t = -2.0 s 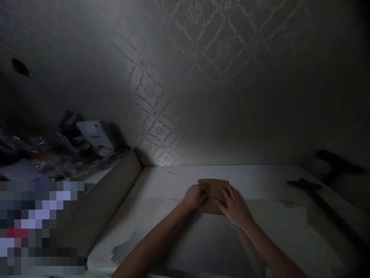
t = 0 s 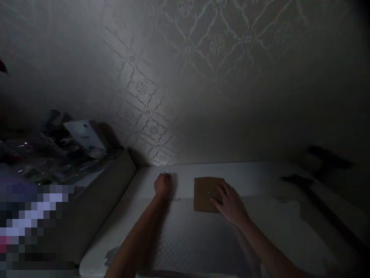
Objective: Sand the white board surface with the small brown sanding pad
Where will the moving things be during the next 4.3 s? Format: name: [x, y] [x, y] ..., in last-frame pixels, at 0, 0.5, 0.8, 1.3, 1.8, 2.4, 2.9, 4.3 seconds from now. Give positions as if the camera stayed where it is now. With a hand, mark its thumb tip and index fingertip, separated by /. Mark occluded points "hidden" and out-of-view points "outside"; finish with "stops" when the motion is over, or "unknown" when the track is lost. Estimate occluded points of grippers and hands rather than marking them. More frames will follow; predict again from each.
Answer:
left hand: [170, 179]/[171, 177] [208, 195]/[211, 195] [189, 183]/[191, 182] [178, 181]/[180, 178] [207, 191]/[208, 192] [169, 178]/[171, 178] unknown

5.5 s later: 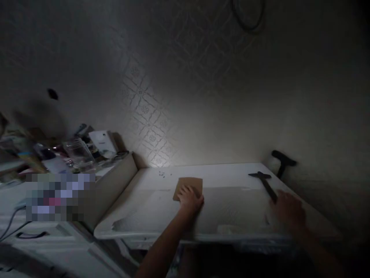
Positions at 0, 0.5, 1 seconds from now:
brown sanding pad: [188, 190] [137, 197] [130, 196]
black claw hammer: [273, 195] [240, 188] [204, 181]
left hand: [201, 196]/[188, 186] [148, 201]/[139, 196] [143, 199]/[140, 193]

